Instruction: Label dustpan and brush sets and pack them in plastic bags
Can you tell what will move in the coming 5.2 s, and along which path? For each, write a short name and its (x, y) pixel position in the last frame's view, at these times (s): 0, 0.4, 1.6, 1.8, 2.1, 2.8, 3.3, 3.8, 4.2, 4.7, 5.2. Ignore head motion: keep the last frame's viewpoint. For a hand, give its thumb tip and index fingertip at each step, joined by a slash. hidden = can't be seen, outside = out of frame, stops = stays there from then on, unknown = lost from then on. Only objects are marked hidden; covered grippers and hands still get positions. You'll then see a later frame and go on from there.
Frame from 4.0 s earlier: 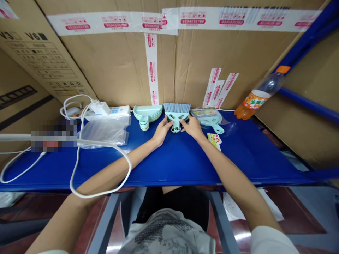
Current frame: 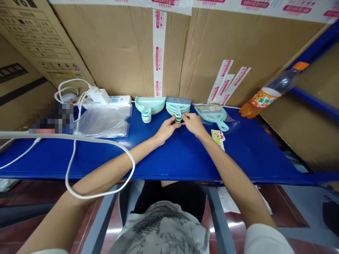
mint dustpan: (213, 115) (213, 115) (217, 111) (220, 104) (227, 88) (173, 108) (175, 105) (218, 75) (222, 76) (218, 77) (217, 78)
mint hand brush: (214, 115) (214, 115) (219, 109) (223, 102) (231, 87) (177, 108) (181, 105) (223, 79) (226, 79) (223, 81) (222, 82)
clear plastic bag: (212, 114) (212, 114) (215, 109) (218, 102) (224, 87) (172, 110) (175, 107) (216, 73) (220, 73) (216, 75) (215, 76)
green and yellow label card: (210, 109) (210, 109) hidden hidden (215, 82) (159, 105) (149, 98) (182, 125) (218, 145) (218, 146) (221, 145)
left hand: (182, 125)/(185, 117) (178, 124)/(177, 110) (170, 118)/(174, 110) (169, 116)/(175, 111) (171, 106)/(172, 103) (160, 97)/(154, 99) (146, 91)/(146, 92) (179, 119)/(174, 110) (215, 138)/(213, 137) (216, 163)/(222, 150) (211, 155)/(215, 156)
right hand: (182, 115)/(178, 119) (187, 112)/(182, 106) (230, 112)/(232, 110) unknown

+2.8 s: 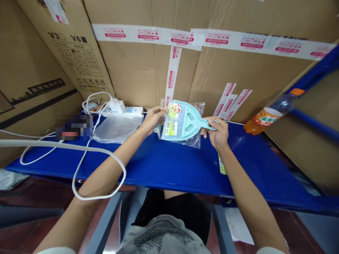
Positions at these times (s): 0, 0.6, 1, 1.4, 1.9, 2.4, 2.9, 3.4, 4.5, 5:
mint dustpan: (183, 122) (185, 119) (223, 97) (226, 97) (223, 98) (222, 99) (222, 100) (208, 105) (176, 125) (156, 111)
mint hand brush: (186, 122) (190, 120) (227, 100) (229, 100) (227, 102) (226, 102) (225, 103) (214, 108) (179, 128) (160, 113)
clear plastic bag: (182, 123) (184, 121) (221, 95) (224, 95) (221, 96) (220, 97) (219, 98) (206, 104) (178, 127) (166, 119)
green and yellow label card: (172, 119) (163, 112) (190, 137) (222, 159) (222, 160) (224, 159) (225, 158) (227, 150) stops
left hand: (171, 112)/(166, 112) (160, 106)/(159, 107) (186, 131)/(182, 123) (220, 152)/(218, 151) (221, 177)/(227, 164) (216, 169)/(220, 170) (221, 167)/(221, 170) (190, 133)/(186, 137) (167, 120)/(164, 122) (146, 107)/(146, 109)
right hand: (208, 119)/(204, 121) (212, 119)/(208, 119) (248, 111)/(245, 112) (251, 112)/(248, 112) (250, 110)/(245, 112) (249, 112)/(245, 112) (248, 112)/(244, 112) (237, 111)/(232, 113) (199, 121)/(194, 130) (202, 118)/(195, 124)

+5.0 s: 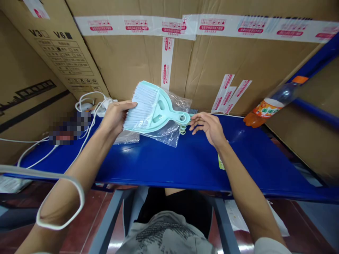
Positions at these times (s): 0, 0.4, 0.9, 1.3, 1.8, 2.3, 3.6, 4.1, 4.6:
mint dustpan: (149, 109) (165, 116) (167, 114) (163, 112) (161, 111) (164, 113) (157, 111) (168, 136) (171, 154)
mint hand brush: (154, 111) (169, 117) (170, 114) (166, 111) (164, 110) (167, 112) (160, 111) (172, 138) (175, 155)
clear plastic bag: (160, 116) (173, 120) (175, 119) (173, 112) (173, 111) (175, 113) (183, 107) (232, 93) (146, 103)
left hand: (139, 105)/(139, 107) (156, 111)/(153, 113) (154, 110)/(152, 111) (150, 110)/(149, 113) (149, 110)/(146, 115) (154, 112)/(149, 117) (147, 110)/(147, 112) (162, 126)/(159, 128) (166, 143)/(161, 147)
right hand: (198, 113)/(191, 120) (193, 114)/(189, 112) (202, 112)/(202, 114) (192, 119)/(185, 125) (186, 125)/(186, 131) (177, 133)/(175, 136) (192, 130)/(187, 134) (244, 99)/(249, 96) (153, 104)/(150, 93)

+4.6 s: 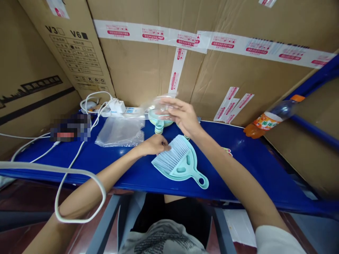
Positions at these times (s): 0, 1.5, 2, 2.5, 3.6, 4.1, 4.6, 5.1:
mint hand brush: (180, 162) (173, 166) stops
clear plastic bag: (159, 108) (121, 131) (121, 131) (118, 110) (125, 127) (124, 137) (124, 131) (123, 131)
stack of clear plastic bags: (121, 131) (121, 132) (121, 133) (118, 111) (126, 128) (124, 138) (124, 132) (123, 132)
left hand: (171, 148)/(166, 152) (116, 131)/(113, 122) (117, 131)/(115, 124) (115, 123)/(101, 106) (121, 130)/(116, 119) (126, 134)/(116, 119) (123, 128)/(112, 117) (123, 125)/(113, 114)
right hand: (166, 109)/(164, 99) (126, 147)/(135, 132) (135, 134)/(136, 125) unknown

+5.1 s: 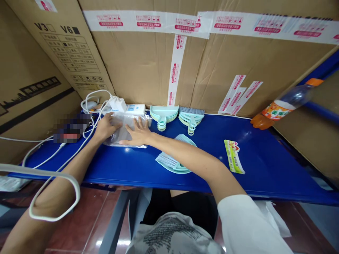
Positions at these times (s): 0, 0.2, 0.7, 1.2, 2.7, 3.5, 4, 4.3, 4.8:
mint dustpan: (179, 159) (179, 159) (179, 159) (179, 159) (181, 152) (182, 152) (167, 111) stops
mint hand brush: (177, 164) (177, 164) (177, 164) (177, 164) (187, 148) (189, 113) (195, 116) (190, 116) (194, 116)
white cable: (55, 197) (55, 197) (55, 197) (55, 197) (55, 197) (55, 197) (55, 197) (55, 197) (82, 165)
left hand: (126, 124)/(115, 113) (126, 123)/(119, 111) (126, 130)/(128, 122) unknown
right hand: (122, 143)/(126, 124) (122, 143)/(127, 124) (121, 137)/(134, 120) (121, 134)/(129, 123) (195, 161)/(199, 162) (188, 116)/(192, 114) (192, 118)/(193, 117) (193, 108)/(188, 109) (64, 190)/(76, 193)

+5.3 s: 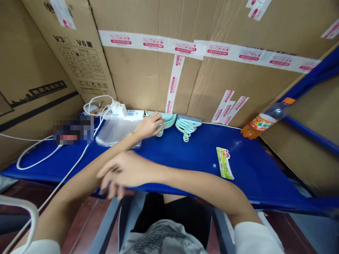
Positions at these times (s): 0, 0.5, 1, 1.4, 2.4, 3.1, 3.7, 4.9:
left hand: (165, 125)/(165, 123) (164, 130)/(165, 126) (163, 131)/(165, 125) (163, 130)/(165, 125) (161, 135)/(161, 121) (161, 136)/(162, 123) (164, 133)/(163, 123) (164, 131)/(161, 128)
right hand: (113, 181)/(96, 180) (188, 129)/(191, 125) (184, 139)/(186, 137) (186, 141)/(186, 142) (189, 139)/(189, 141) (186, 139)/(187, 136) (187, 138)/(187, 135) (186, 142)/(188, 142)

